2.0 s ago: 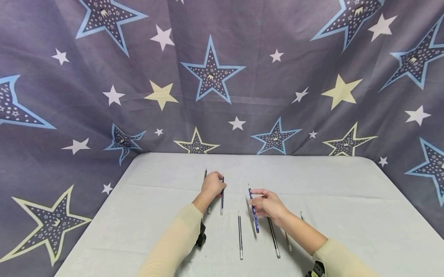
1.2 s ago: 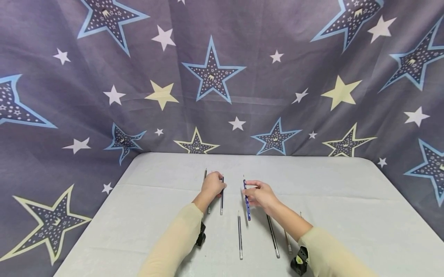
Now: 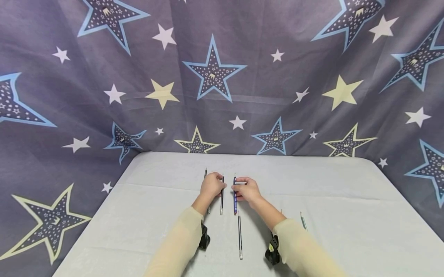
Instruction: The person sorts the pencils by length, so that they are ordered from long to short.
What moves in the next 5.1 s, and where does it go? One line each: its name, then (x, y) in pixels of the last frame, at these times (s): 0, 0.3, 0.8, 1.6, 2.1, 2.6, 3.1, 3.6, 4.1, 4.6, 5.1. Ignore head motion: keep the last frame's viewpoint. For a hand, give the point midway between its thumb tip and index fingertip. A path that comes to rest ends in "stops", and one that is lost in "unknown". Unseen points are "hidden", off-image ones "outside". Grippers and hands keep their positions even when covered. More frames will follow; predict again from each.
left hand: (220, 181) (220, 181) (220, 181) (219, 181) (219, 181) (219, 181) (220, 179) (224, 178) (230, 183) (233, 193) (234, 209)
right hand: (229, 183) (228, 184) (227, 184) (227, 184) (227, 185) (226, 185) (230, 182) (236, 181) (244, 185) (251, 194) (259, 205)

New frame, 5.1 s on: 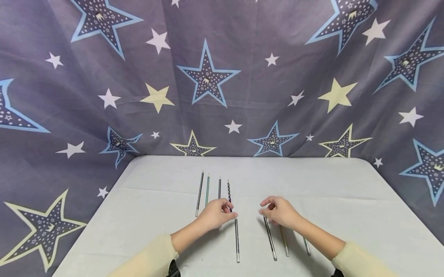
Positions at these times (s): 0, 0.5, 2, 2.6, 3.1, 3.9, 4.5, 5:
black striped pencil: (237, 239) (237, 239) (232, 235) (231, 234) (231, 231) (237, 226) (240, 225) (242, 222)
black pencil: (269, 236) (269, 236) (273, 236) (266, 231) (263, 226) stops
left hand: (231, 211) (231, 223) (232, 223) (230, 221) (231, 220) (235, 213) (237, 212) (239, 208)
right hand: (256, 207) (259, 216) (259, 221) (255, 217) (252, 211) stops

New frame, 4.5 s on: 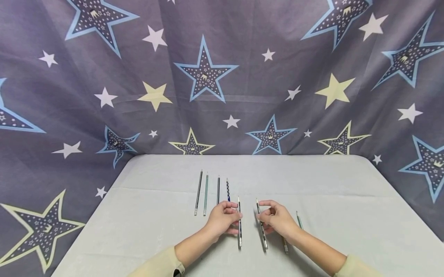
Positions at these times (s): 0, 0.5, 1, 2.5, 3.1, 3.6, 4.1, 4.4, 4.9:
black striped pencil: (239, 223) (241, 221) (242, 212) (240, 196) stops
black pencil: (262, 223) (262, 224) (260, 224) hidden (260, 223) (259, 220) (259, 220) (259, 219) (261, 212)
left hand: (236, 210) (237, 207) (238, 200) (235, 186) stops

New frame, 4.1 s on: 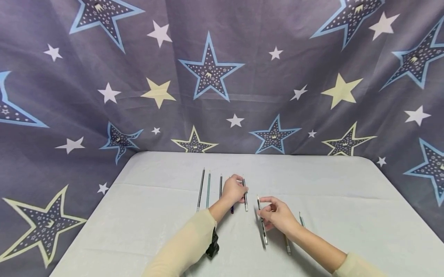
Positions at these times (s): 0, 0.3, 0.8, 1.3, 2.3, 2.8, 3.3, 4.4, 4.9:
black pencil: (262, 220) (263, 219) (264, 213) (265, 207) (264, 197) (259, 194) (256, 194) stops
right hand: (254, 205) (254, 205) (256, 199) (258, 195) (257, 184) (253, 182) (250, 182) stops

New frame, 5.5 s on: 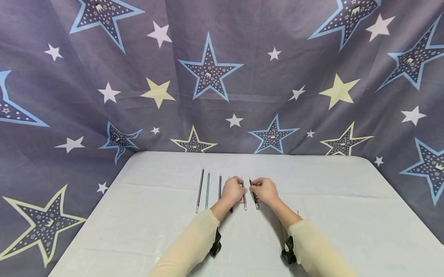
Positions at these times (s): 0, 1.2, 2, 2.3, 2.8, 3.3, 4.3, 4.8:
yellow pencil: (284, 232) (284, 232) (284, 232) (284, 232) (284, 232) (284, 232) (278, 229) (276, 227)
left hand: (240, 185) (243, 184) (257, 199) (262, 206) (274, 219) stops
right hand: (247, 185) (253, 182) (267, 187) (275, 193) (288, 205) (294, 214) (291, 217) (292, 219)

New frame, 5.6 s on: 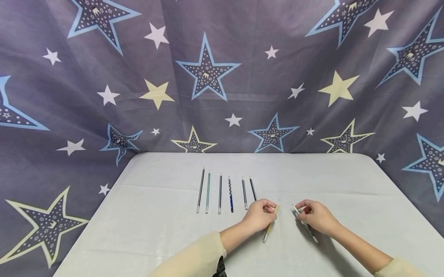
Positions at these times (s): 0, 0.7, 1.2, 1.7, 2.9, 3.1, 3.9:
yellow pencil: (271, 222) (269, 222) (269, 217) (270, 217) (267, 193) (266, 191) (266, 190)
green pencil: (305, 223) (295, 219) (292, 217) (291, 217) stops
left hand: (271, 212) (267, 210) (265, 205) (265, 204) (262, 183) (260, 181) (261, 180)
right hand: (291, 211) (284, 206) (281, 204) (282, 203) stops

